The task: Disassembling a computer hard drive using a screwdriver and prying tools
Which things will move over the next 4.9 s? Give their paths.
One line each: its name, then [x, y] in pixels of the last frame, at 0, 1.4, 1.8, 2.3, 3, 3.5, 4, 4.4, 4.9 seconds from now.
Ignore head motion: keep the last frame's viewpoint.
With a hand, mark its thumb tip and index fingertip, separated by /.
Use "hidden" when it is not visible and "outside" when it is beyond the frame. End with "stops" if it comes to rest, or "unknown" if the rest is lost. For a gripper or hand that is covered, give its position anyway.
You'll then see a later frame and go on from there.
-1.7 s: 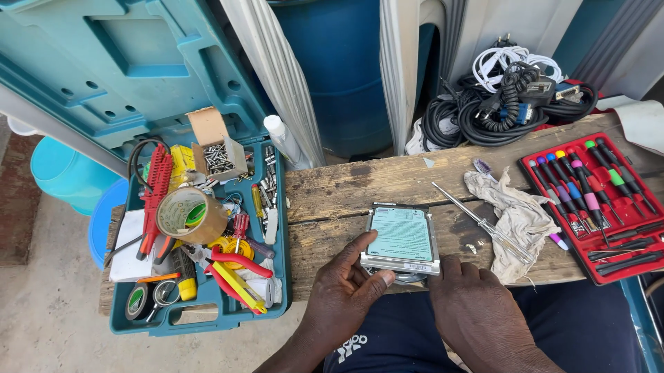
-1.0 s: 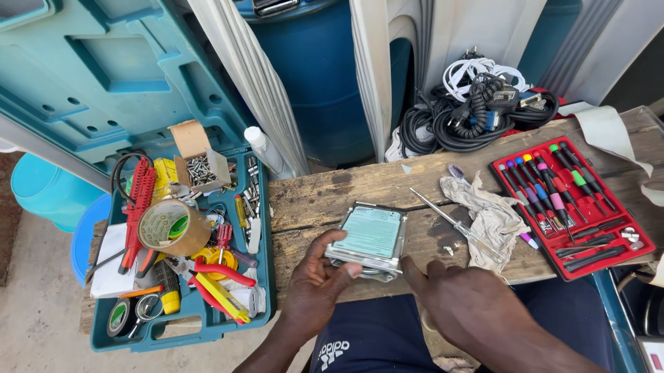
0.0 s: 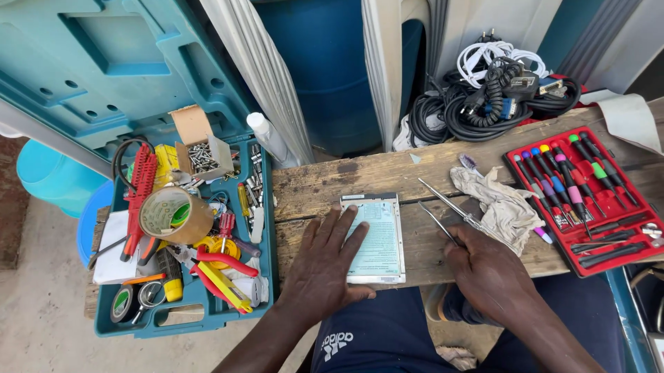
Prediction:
laptop hard drive in metal frame: [373, 238] [371, 237] [386, 226] [387, 227] [390, 227] [384, 233] [388, 237] [398, 242] [400, 241]
yellow-handled flathead screwdriver: [448, 233] [438, 282] [459, 283] [453, 285] [441, 273] [446, 295] [449, 296] [454, 289] [469, 287]
hard drive cover with pale green label: [373, 240] [371, 239] [386, 229] [387, 230] [390, 230] [384, 235] [388, 237] [397, 241] [400, 238]
left hand: [374, 300]/[365, 225] [371, 293]/[366, 226] [394, 283]/[371, 200] [392, 283]/[375, 198] [400, 283]/[373, 199] [357, 261]/[363, 206] [361, 271]/[361, 211] [386, 282]/[400, 209] [394, 277]/[402, 207]
right hand: [452, 248]/[445, 244] [445, 287]/[435, 277] [450, 281]/[441, 267] [442, 281]/[442, 278] [441, 276]/[442, 283] [442, 299]/[436, 298] [439, 297]/[435, 294] [441, 290]/[437, 290] [456, 286]/[453, 296]

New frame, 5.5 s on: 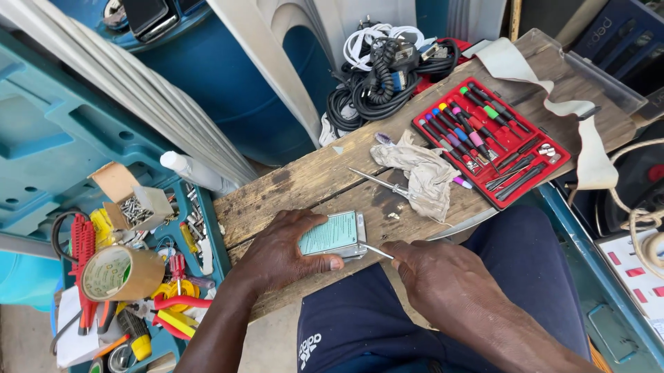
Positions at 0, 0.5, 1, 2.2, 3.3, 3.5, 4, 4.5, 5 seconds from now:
yellow-handled flathead screwdriver: [390, 257] [407, 282] [402, 281] [406, 281] [394, 274] [414, 276] [383, 256] [375, 249] [385, 244]
left hand: [338, 265]/[327, 217] [351, 250]/[309, 204] [351, 257]/[305, 203] [332, 277]/[282, 222] [335, 278]/[267, 222] [332, 279]/[270, 224] [356, 280]/[282, 227] [315, 262]/[306, 233] [318, 256]/[310, 245]
right hand: [405, 261]/[373, 248] [396, 263]/[380, 244] [386, 258]/[371, 249] [386, 255]/[377, 270] [379, 237]/[369, 246] [397, 239]/[384, 253] [380, 260]/[375, 270] [354, 271]/[353, 232] [358, 252]/[367, 232]

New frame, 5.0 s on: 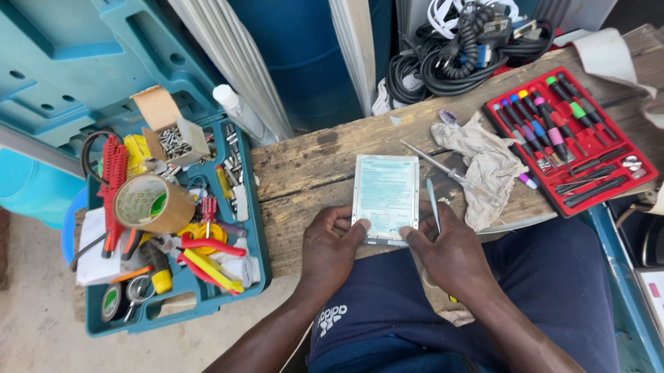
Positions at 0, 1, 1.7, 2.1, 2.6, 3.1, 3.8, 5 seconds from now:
yellow-handled flathead screwdriver: [438, 226] [430, 299] [420, 302] [418, 300] [419, 300] [417, 299] [409, 297] [406, 282]
left hand: [364, 225]/[354, 212] [353, 184]/[348, 145] [352, 180]/[348, 146] [352, 180]/[348, 150] [349, 180]/[344, 148] [349, 179]/[345, 148] [354, 180]/[345, 148] [356, 180]/[349, 166]
right hand: [408, 229]/[418, 211] [414, 267]/[401, 261] [400, 274]/[394, 248] [407, 268]/[397, 244] [407, 267]/[396, 249] [405, 269]/[398, 257] [399, 266]/[392, 262] [404, 286]/[402, 268]

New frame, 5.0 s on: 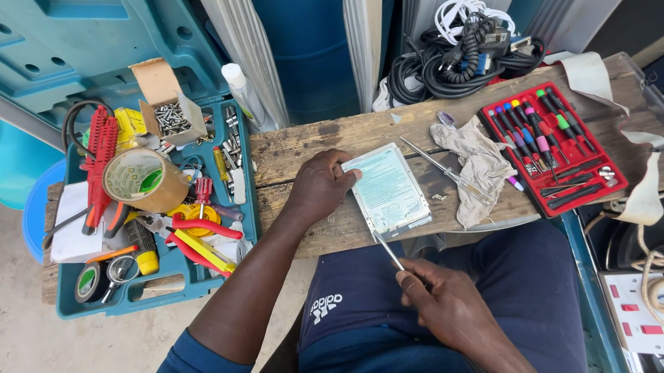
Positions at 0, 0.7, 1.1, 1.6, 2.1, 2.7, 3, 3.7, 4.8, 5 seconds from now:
yellow-handled flathead screwdriver: [403, 271] [406, 268] [401, 262] [424, 252] [445, 243] [448, 247] [453, 253] [452, 254] [440, 223] [455, 237]
hard drive cover with pale green label: [386, 189] [384, 198] [381, 199] [375, 196] [378, 185] [380, 186] [379, 187] [384, 191] stops
left hand: [359, 171]/[350, 158] [344, 185]/[344, 173] [330, 184]/[344, 179] [323, 204]/[326, 184] [376, 228]/[368, 157] [379, 223]/[368, 160] [377, 228]/[367, 159] [378, 217]/[366, 167] [380, 234]/[364, 169] [381, 235]/[363, 168]
right hand: [402, 275]/[398, 259] [413, 275]/[415, 293] [409, 269]/[417, 286] [435, 257]/[430, 270] [449, 252]/[439, 231] [449, 253]/[440, 230] [445, 252]/[435, 230] [449, 255]/[438, 234] [453, 233]/[441, 220] [448, 239]/[441, 218]

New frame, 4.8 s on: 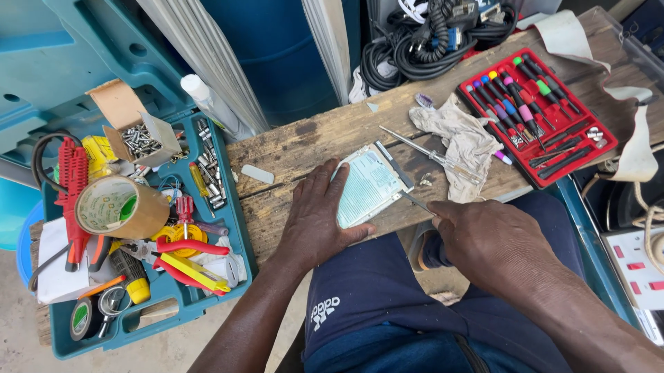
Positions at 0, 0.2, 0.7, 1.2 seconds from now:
yellow-handled flathead screwdriver: [430, 211] [445, 224] [424, 232] [426, 229]
hard drive cover with pale green label: [367, 186] [367, 186] [362, 185] [326, 177]
left hand: [371, 231]/[345, 166] [371, 231]/[343, 165] [372, 236]/[336, 155] [328, 191]/[328, 157]
right hand: [443, 221]/[431, 208] [439, 227]/[429, 206] [415, 232]/[397, 215] [417, 233]/[407, 208]

